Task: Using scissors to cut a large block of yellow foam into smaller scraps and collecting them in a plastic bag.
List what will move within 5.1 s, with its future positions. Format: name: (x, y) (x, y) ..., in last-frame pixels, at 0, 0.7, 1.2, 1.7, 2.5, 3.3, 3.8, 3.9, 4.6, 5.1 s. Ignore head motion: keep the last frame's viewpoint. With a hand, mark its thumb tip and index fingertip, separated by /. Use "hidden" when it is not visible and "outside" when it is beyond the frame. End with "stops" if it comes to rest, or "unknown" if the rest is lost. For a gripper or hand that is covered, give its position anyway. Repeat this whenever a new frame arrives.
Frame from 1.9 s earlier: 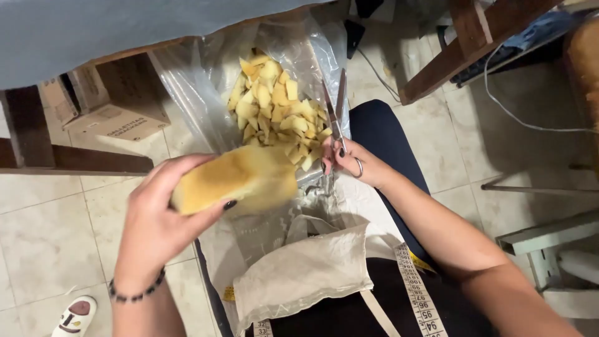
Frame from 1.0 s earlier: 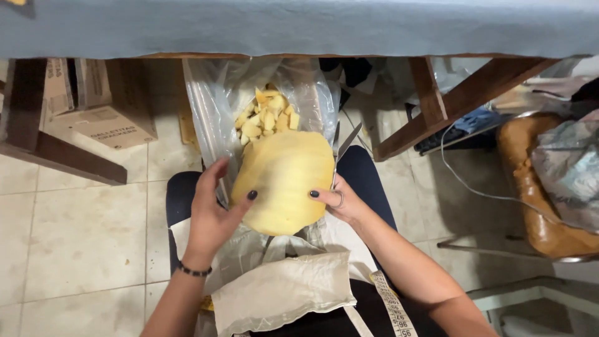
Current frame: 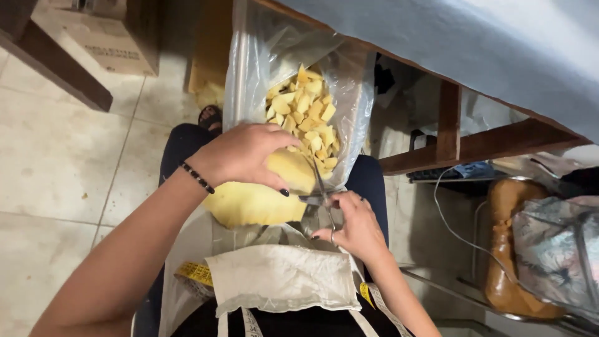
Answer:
large yellow foam block: (259, 190) (258, 174) (256, 185) (259, 205) (260, 207) (259, 207) (264, 209) (265, 209) (269, 213) (273, 212)
metal scissors: (324, 199) (329, 184) (329, 194) (322, 200) (317, 198) (314, 194) (319, 190) (320, 191) (320, 199) (320, 198)
left hand: (284, 193)/(298, 146) (261, 167)/(240, 122) (269, 166)/(260, 136) (273, 189)/(265, 176) (275, 192)/(271, 174) (273, 189)/(269, 174) (279, 203)/(277, 172) (277, 204)/(278, 170) (282, 200)/(272, 190) (288, 205)/(278, 192)
right hand: (313, 235)/(329, 201) (327, 215)/(339, 191) (322, 231)/(337, 195) (314, 238)/(331, 200) (315, 233)/(333, 210) (308, 225)/(326, 215) (322, 234)/(333, 190) (326, 232)/(338, 192) (323, 233)/(338, 198) (322, 235)/(337, 202)

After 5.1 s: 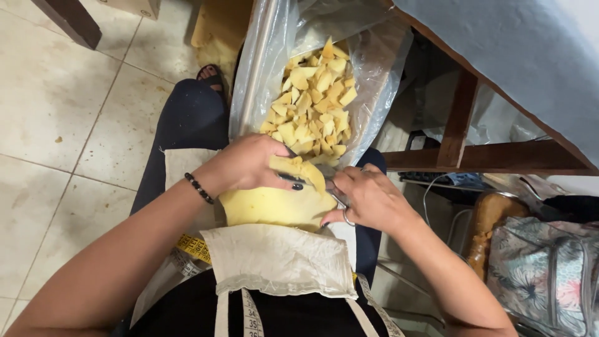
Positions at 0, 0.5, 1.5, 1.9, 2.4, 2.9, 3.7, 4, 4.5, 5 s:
large yellow foam block: (277, 196) (277, 187) (249, 185) stops
metal scissors: (325, 187) (338, 185) (338, 175) (334, 177) (315, 155) (308, 151) (349, 147) (319, 157) (314, 150) (331, 151)
small yellow foam scrap: hidden hidden hidden hidden hidden hidden (311, 135) (331, 114) (320, 120) hidden
left hand: (294, 191)/(283, 174) (293, 171)/(284, 152) (280, 147)/(284, 139) (305, 111)/(305, 109) (311, 127)/(313, 120) (307, 123)/(307, 116) (307, 130)/(317, 129) (327, 113)/(325, 104) (324, 127)/(312, 114) (303, 115)/(303, 113)
right hand: (321, 226)/(341, 195) (323, 218)/(339, 196) (317, 199)/(324, 188) (315, 196)/(320, 184) (300, 175)/(309, 176) (295, 177)/(306, 183) (341, 160)/(318, 161) (310, 179)/(306, 178) (303, 176)/(306, 180) (330, 162)/(311, 174)

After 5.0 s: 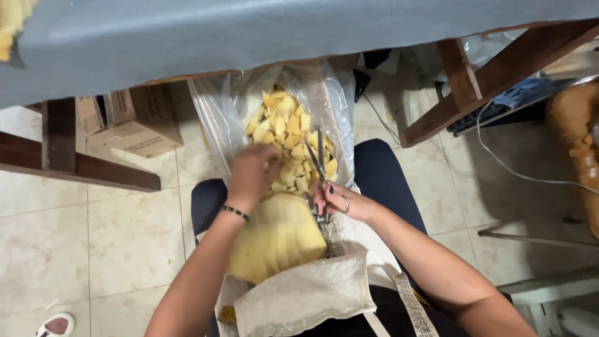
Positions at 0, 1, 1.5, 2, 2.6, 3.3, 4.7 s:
large yellow foam block: (275, 238) (275, 238) (275, 238) (275, 238) (275, 238) (254, 211) (270, 227)
metal scissors: (322, 174) (332, 163) (355, 115) (360, 135) (394, 137) (345, 230) (330, 226)
left hand: (279, 161)/(280, 160) (273, 130)/(272, 112) (306, 159)/(302, 109) (299, 162)/(301, 117) (274, 186)/(265, 166) (239, 216)/(220, 166) (270, 217)/(260, 184)
right hand: (324, 185)/(319, 201) (322, 181)/(318, 183) (331, 135)/(346, 129) (350, 130)/(360, 128) (369, 151)/(372, 151) (336, 264)/(343, 234) (334, 265)/(350, 237)

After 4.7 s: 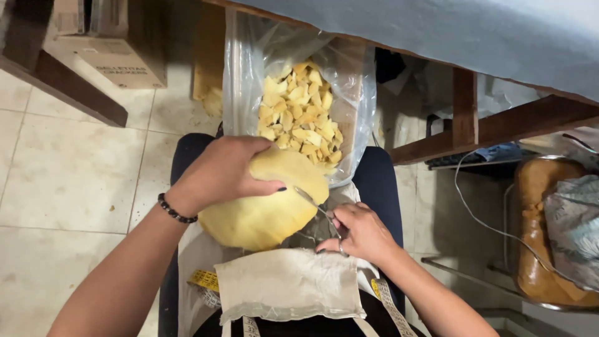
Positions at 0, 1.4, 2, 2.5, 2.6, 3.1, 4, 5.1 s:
large yellow foam block: (263, 198) (263, 213) (260, 216) (260, 218) (261, 216) (257, 216) (266, 205) (267, 225)
metal scissors: (324, 213) (322, 221) (318, 228) (317, 232) (317, 233) (313, 226) (308, 208) (313, 229)
left hand: (281, 187)/(275, 150) (281, 200)/(277, 179) (283, 204)/(280, 182) (280, 205)/(279, 180) (282, 207)/(282, 179) (277, 199)/(274, 179) (287, 202)/(283, 186) (288, 210)/(287, 193)
right hand: (319, 251)/(340, 228) (321, 269)/(335, 238) (319, 271)/(334, 247) (315, 267)/(330, 251) (317, 266)/(333, 253) (306, 253)/(327, 245) (292, 210)/(286, 184) (310, 259)/(326, 240)

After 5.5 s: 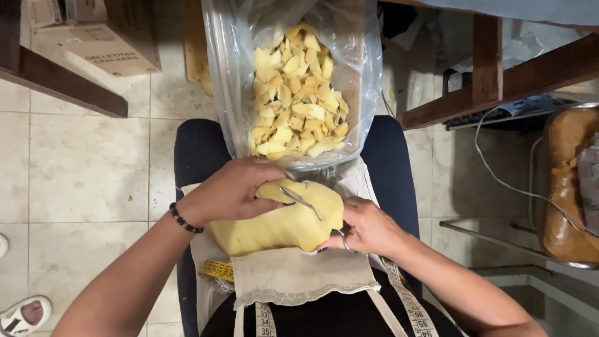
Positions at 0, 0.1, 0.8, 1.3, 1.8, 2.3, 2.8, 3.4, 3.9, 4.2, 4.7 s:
large yellow foam block: (274, 217) (278, 219) (268, 221) (214, 220) (212, 251) (239, 213) (238, 201) stops
metal scissors: (320, 218) (324, 221) (389, 214) (323, 218) (344, 265) (386, 169) (360, 113) (316, 137) (317, 138) (320, 135) (315, 146)
yellow foam strip: hidden hidden (313, 191) (324, 240) (357, 264) (374, 178) (307, 133) (281, 120) (287, 126) (284, 113) (288, 124)
left hand: (286, 205)/(286, 189) (287, 209)/(289, 190) (295, 209)/(289, 176) (288, 244)/(279, 244) (282, 273)/(295, 270) (270, 193)/(273, 165) (306, 134)/(303, 108) (296, 123)/(291, 105) (299, 129)/(300, 115) (293, 119)/(286, 100) (299, 126)/(294, 113)
right hand: (320, 251)/(333, 224) (323, 257)/(334, 234) (390, 263)/(390, 216) (321, 243)/(328, 227) (352, 271)/(354, 268) (370, 186)/(372, 163) (330, 139)/(337, 118) (310, 174)/(324, 168) (309, 170)/(319, 169) (313, 168)/(325, 171) (304, 178)/(322, 168)

